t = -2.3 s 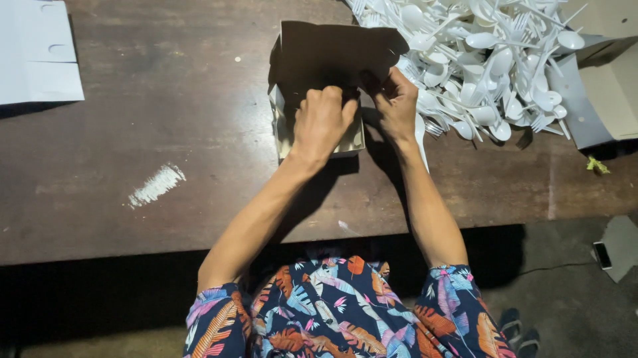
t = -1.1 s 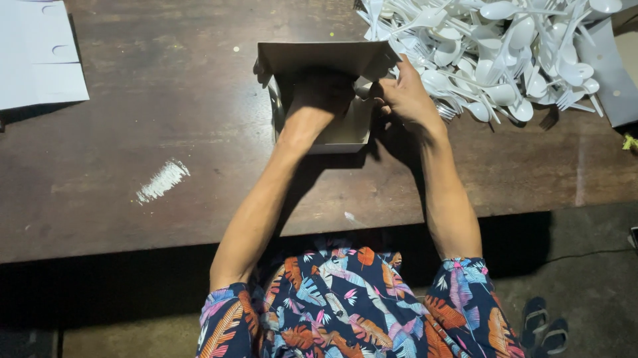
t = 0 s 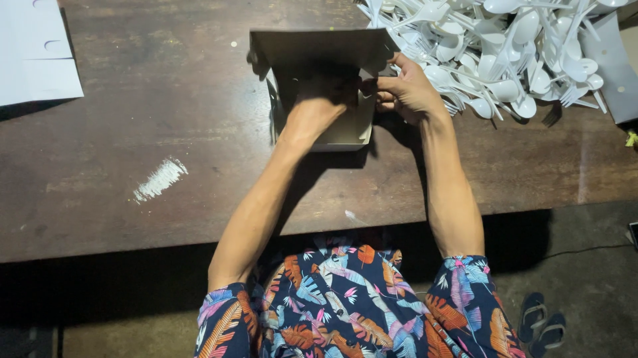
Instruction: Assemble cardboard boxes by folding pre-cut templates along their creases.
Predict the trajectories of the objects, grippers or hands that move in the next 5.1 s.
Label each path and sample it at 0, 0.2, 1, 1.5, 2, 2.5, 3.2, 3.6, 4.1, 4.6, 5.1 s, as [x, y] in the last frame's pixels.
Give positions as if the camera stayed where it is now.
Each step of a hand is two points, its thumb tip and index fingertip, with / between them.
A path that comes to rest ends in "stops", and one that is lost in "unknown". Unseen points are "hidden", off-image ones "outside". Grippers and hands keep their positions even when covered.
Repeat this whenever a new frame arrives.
white cardboard box with scalloped lid: [321, 92] [321, 90] [318, 98] [318, 93] [319, 90] [318, 84] [319, 98] [318, 83] [315, 85] [314, 68] [309, 62]
left hand: [345, 93]/[342, 91] [343, 99]/[334, 107] [326, 122]/[328, 128] [353, 82]/[352, 72] [335, 114]/[329, 124] [337, 109]/[321, 121] [355, 102]/[339, 107] [275, 89]/[253, 85] [276, 93]/[269, 92] [270, 93]/[269, 98] [271, 87]/[266, 104]
right hand: [366, 83]/[376, 64] [369, 85]/[383, 63] [371, 81]/[375, 64] [372, 84]/[374, 79] [370, 85]/[367, 77] [369, 85]/[362, 63] [369, 72]/[365, 64] [374, 46]/[388, 72] [293, 89]/[320, 98] [289, 83]/[295, 88] [271, 76]/[268, 83]

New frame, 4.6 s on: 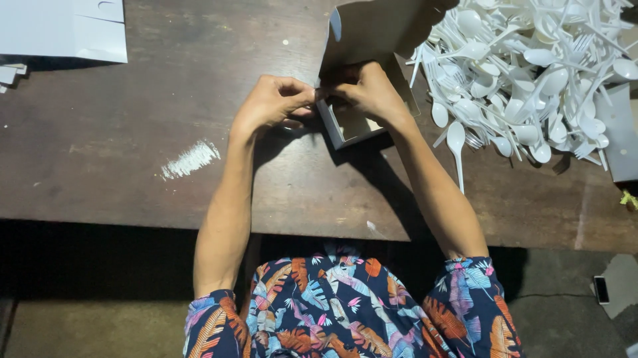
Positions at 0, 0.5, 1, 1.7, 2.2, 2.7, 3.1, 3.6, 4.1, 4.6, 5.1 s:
left hand: [319, 95]/[316, 99] [325, 90]/[315, 105] [317, 91]/[315, 103] [322, 89]/[317, 106] [319, 90]/[319, 106] [322, 89]/[319, 105] [325, 89]/[309, 108] [321, 84]/[324, 86] [307, 90]/[313, 89] [341, 79]/[309, 35] [469, 23]/[430, 35]
right hand: [336, 89]/[340, 94] [323, 79]/[316, 85] [323, 79]/[317, 85] [323, 79]/[319, 93] [323, 80]/[320, 95] [324, 79]/[319, 93] [321, 89]/[316, 96] [324, 83]/[321, 97] [386, 47]/[401, 44] [442, 19]/[454, 6] [427, 49]/[441, 34]

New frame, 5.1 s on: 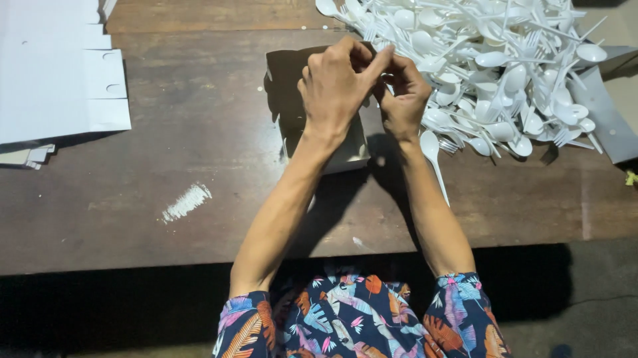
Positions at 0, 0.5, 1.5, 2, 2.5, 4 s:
left hand: [391, 50]/[366, 64] [365, 49]/[360, 53] [360, 86]/[357, 76] [363, 86]/[362, 76] [359, 82]/[353, 80] [265, 80]/[262, 67]
right hand: [370, 75]/[380, 61] [368, 73]/[386, 50] [372, 79]/[386, 52] [372, 79]/[378, 64] [369, 79]/[375, 68] [302, 111]/[312, 108]

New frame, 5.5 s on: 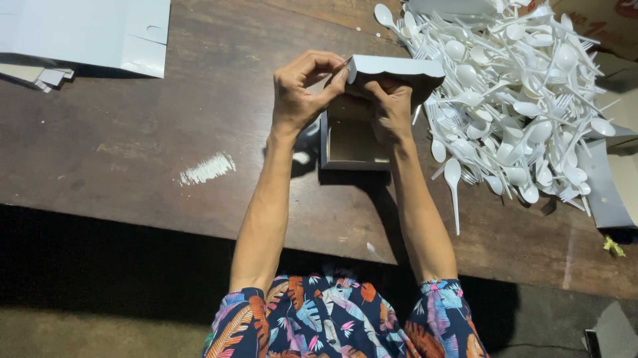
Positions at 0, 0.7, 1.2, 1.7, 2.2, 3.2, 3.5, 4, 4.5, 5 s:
white cardboard box with scalloped lid: [367, 111] [371, 107] [376, 105] [383, 112] [384, 122] [376, 137] [375, 137] [376, 135] [355, 127] [354, 126]
left hand: [345, 74]/[342, 68] [348, 74]/[351, 70] [351, 84]/[352, 60] [359, 79]/[356, 67] [340, 96]/[357, 85] [330, 95]/[334, 78] [358, 123]/[321, 107] [364, 142]/[329, 113] [367, 160]/[403, 126] [384, 163]/[399, 131]
right hand: [362, 80]/[358, 81] [358, 79]/[357, 69] [368, 75]/[366, 76] [370, 95]/[370, 98] [424, 111]/[432, 96] [434, 127]/[429, 110] [419, 130]/[422, 121] [412, 133]/[415, 124] [406, 165]/[405, 152] [397, 158]/[395, 155]

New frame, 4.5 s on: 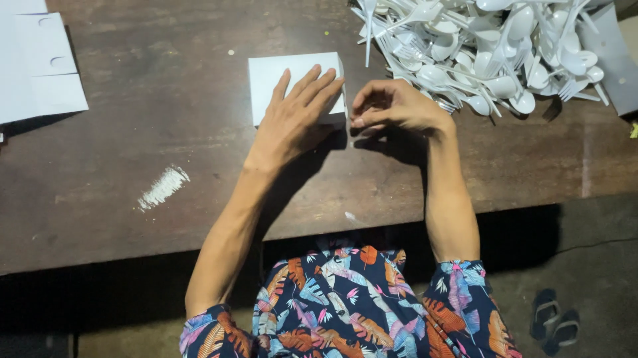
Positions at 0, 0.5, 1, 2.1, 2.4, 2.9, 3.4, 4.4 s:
white cardboard box with scalloped lid: [297, 94] [297, 93] [298, 91] [307, 104] [307, 103] [274, 54] outside outside
left hand: [320, 127]/[342, 78] [338, 125]/[340, 85] [330, 122]/[342, 81] [253, 68]/[265, 39] [256, 61]/[270, 51] [178, 33]/[213, 36] [160, 39]/[138, 13] outside
right hand: [358, 121]/[354, 106] [347, 117]/[345, 113] [363, 79]/[358, 66] [364, 62]/[343, 37] [351, 61]/[341, 53] [314, 56]/[322, 39] outside outside

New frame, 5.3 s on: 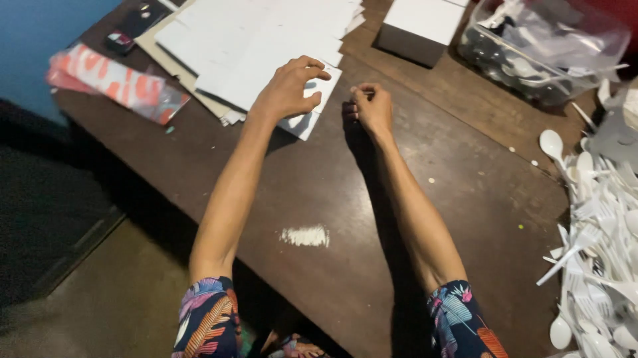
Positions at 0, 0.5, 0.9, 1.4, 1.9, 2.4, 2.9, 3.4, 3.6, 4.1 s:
flat white and tan box template: [274, 52] [293, 59] [247, 73] [267, 110] [366, 219] [444, 280] [485, 304] [454, 261] [441, 291] [445, 282]
left hand: [318, 93]/[330, 78] [272, 114]/[280, 97] [237, 120]/[249, 114] [277, 171]/[279, 167] [358, 289]/[388, 258] [424, 352]/[451, 323] [411, 336]/[467, 329] [399, 288]/[405, 271] [386, 315]/[397, 301] [426, 322]/[437, 306]
right hand: [357, 90]/[360, 87] [330, 103]/[335, 110] [294, 104]/[302, 100] [326, 137]/[337, 132] [412, 250]/[415, 237] [501, 293]/[488, 303] [552, 318]/[514, 300] [480, 254]/[497, 206] [432, 252]/[451, 218] [426, 257]/[442, 221]

